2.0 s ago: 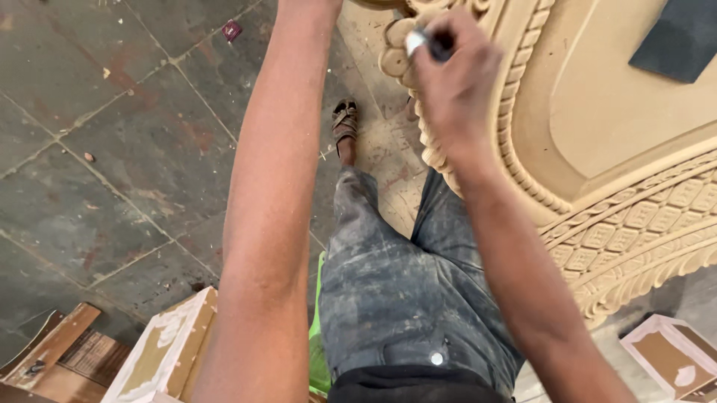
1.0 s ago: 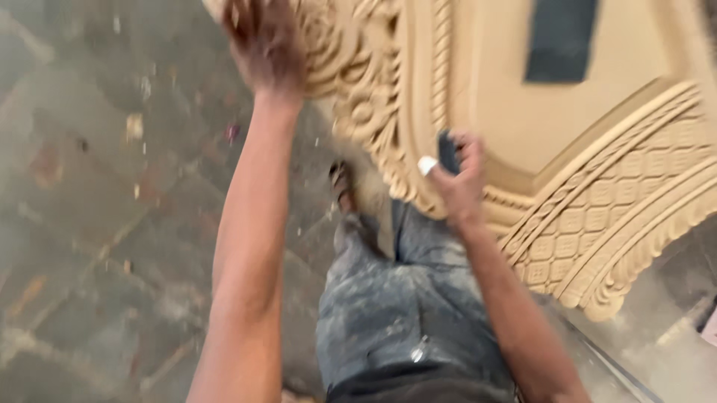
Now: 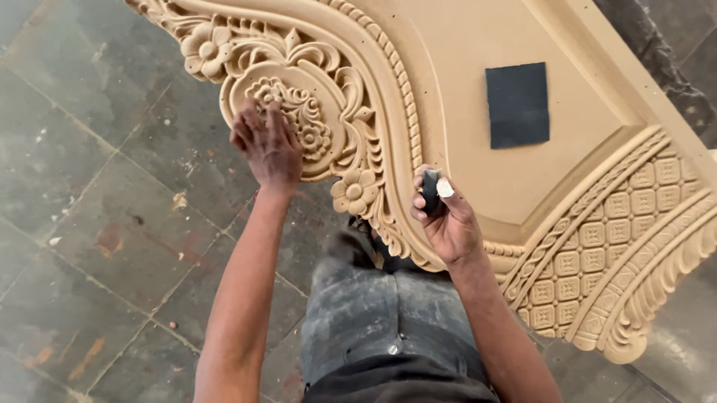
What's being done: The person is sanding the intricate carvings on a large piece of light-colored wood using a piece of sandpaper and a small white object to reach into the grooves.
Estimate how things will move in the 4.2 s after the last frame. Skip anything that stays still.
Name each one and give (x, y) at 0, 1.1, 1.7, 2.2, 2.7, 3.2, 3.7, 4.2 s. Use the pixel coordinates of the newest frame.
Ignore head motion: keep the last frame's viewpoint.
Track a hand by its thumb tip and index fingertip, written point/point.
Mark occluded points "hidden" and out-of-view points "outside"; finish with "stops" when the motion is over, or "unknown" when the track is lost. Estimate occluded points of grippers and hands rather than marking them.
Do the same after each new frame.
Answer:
small folded dark sandpaper: (431, 191) (388, 215) (383, 213) (385, 204) (377, 210) (379, 187) (377, 185) (381, 178)
left hand: (288, 124)/(280, 110) (313, 157)/(332, 140) (310, 162)/(330, 144) (304, 161)/(326, 142) stops
right hand: (447, 188)/(426, 173) (388, 216)/(391, 207) (384, 224)/(384, 210) (381, 214)/(384, 207) (378, 212)/(381, 205) (376, 202)/(380, 188) (380, 195)/(381, 188) (384, 190)/(384, 175)

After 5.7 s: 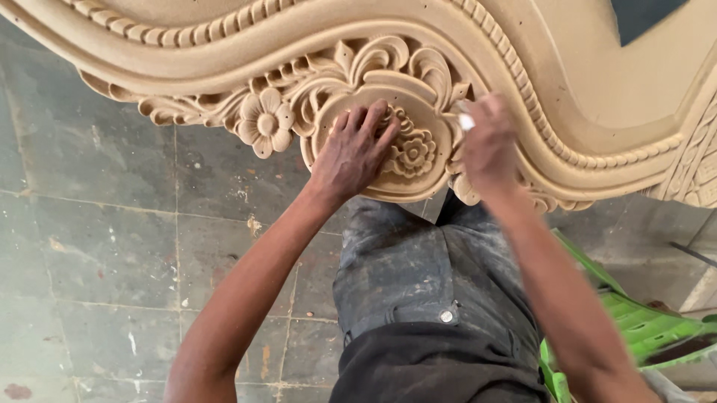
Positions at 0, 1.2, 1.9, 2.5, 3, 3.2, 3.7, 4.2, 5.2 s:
small folded dark sandpaper: (463, 110) (452, 119) (478, 141) (488, 126) (485, 109) (491, 86) (493, 66) (509, 94) (503, 51)
left hand: (389, 151)/(393, 117) (385, 151)/(389, 117) (386, 146)/(391, 113) (386, 146)/(391, 113) (380, 131)/(393, 105) (364, 104)/(374, 69) (366, 95)/(373, 53) (372, 90)/(383, 52) (384, 77)/(394, 42)
right hand: (474, 117)/(465, 104) (472, 129)/(460, 116) (492, 151)/(477, 133) (495, 141)/(481, 132) (487, 111)/(485, 100) (487, 89)/(485, 99) (499, 55)/(496, 61) (522, 98)/(494, 91) (494, 51)/(496, 33)

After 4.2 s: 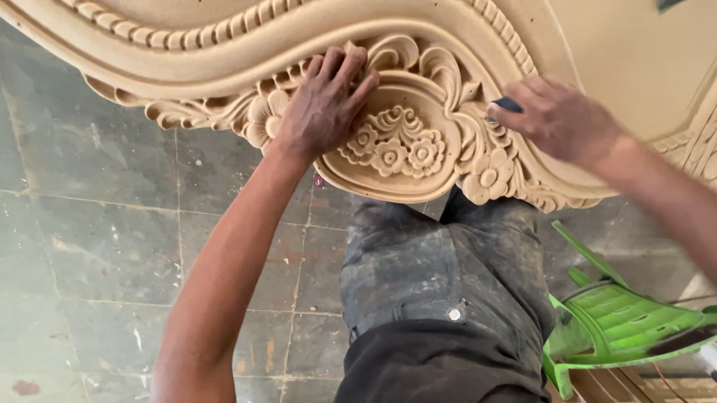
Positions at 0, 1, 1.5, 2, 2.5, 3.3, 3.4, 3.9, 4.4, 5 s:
small folded dark sandpaper: (505, 106) (498, 65) (489, 63) (495, 68) (508, 57) (472, 30) (472, 33) (497, 64) (468, 41) (431, 10)
left hand: (365, 108)/(373, 71) (376, 94)/(385, 60) (376, 88)/(382, 52) (375, 91)/(380, 54) (374, 84)/(377, 46) (374, 85)/(376, 47) (374, 85)/(375, 48) (372, 79)/(371, 47) stops
right hand: (519, 110)/(490, 103) (488, 65)/(490, 46) (503, 57)/(497, 64) (498, 64)/(497, 61) (491, 59)/(490, 52) (470, 24)/(462, 22) (473, 35)/(465, 31) (486, 53)/(488, 52) (488, 8)/(479, 3) outside/(422, 11)

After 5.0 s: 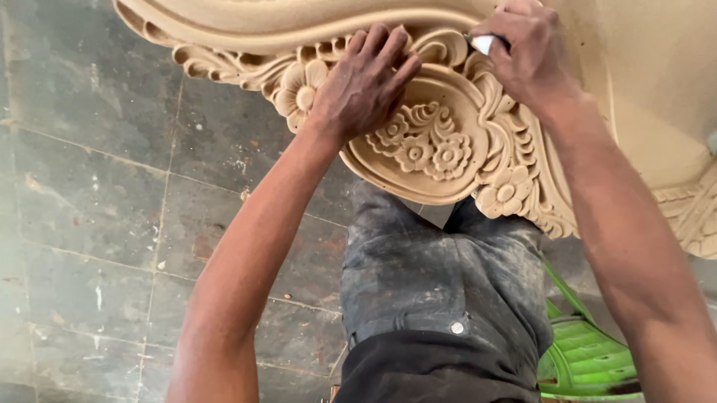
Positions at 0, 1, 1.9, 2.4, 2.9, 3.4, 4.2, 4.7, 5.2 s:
small folded dark sandpaper: (486, 39) (473, 47) (507, 64) (492, 44) outside (386, 26) (397, 55) (371, 93) (399, 189)
left hand: (405, 92)/(414, 55) (402, 87)/(406, 53) (406, 88)/(414, 53) (406, 90)/(411, 58) (412, 78)/(409, 46) (387, 48)/(396, 0) (392, 88)/(407, 61) (375, 97)/(384, 75) (387, 200)/(398, 177)
right hand: (490, 28)/(477, 37) (476, 40)/(469, 31) (493, 50)/(484, 45) (497, 40)/(493, 38) outside (480, 52)/(498, 47) (452, 67)/(487, 50) (440, 79)/(468, 59) (402, 193)/(406, 169)

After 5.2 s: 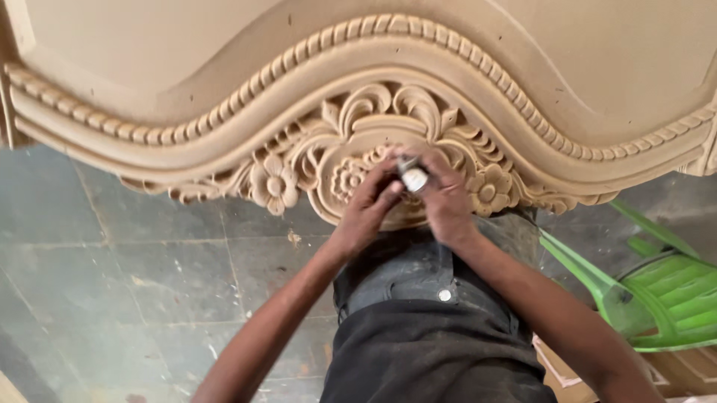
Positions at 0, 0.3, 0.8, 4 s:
small folded dark sandpaper: (408, 170) (516, 99) (457, 76) (469, 149)
left hand: (402, 185)/(406, 161) (370, 142)/(382, 116) (358, 107)/(352, 84) (341, 99)/(335, 75)
right hand: (409, 172)/(403, 151) (511, 97)/(520, 83) (452, 81)/(446, 67) (479, 149)/(461, 143)

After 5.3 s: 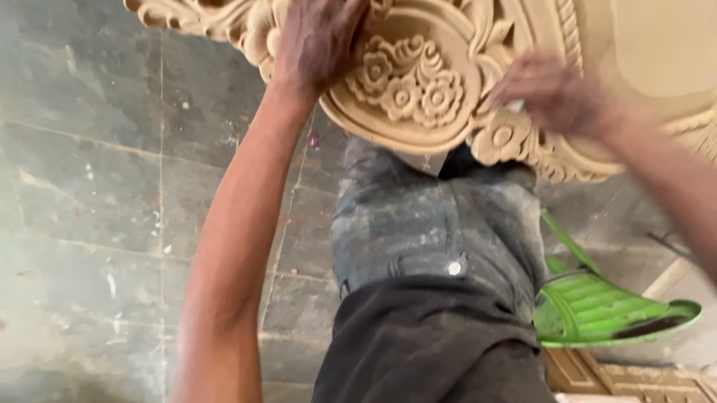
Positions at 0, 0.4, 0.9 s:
right hand: (497, 112)/(489, 119) (485, 112)/(486, 102) (496, 95)/(480, 92)

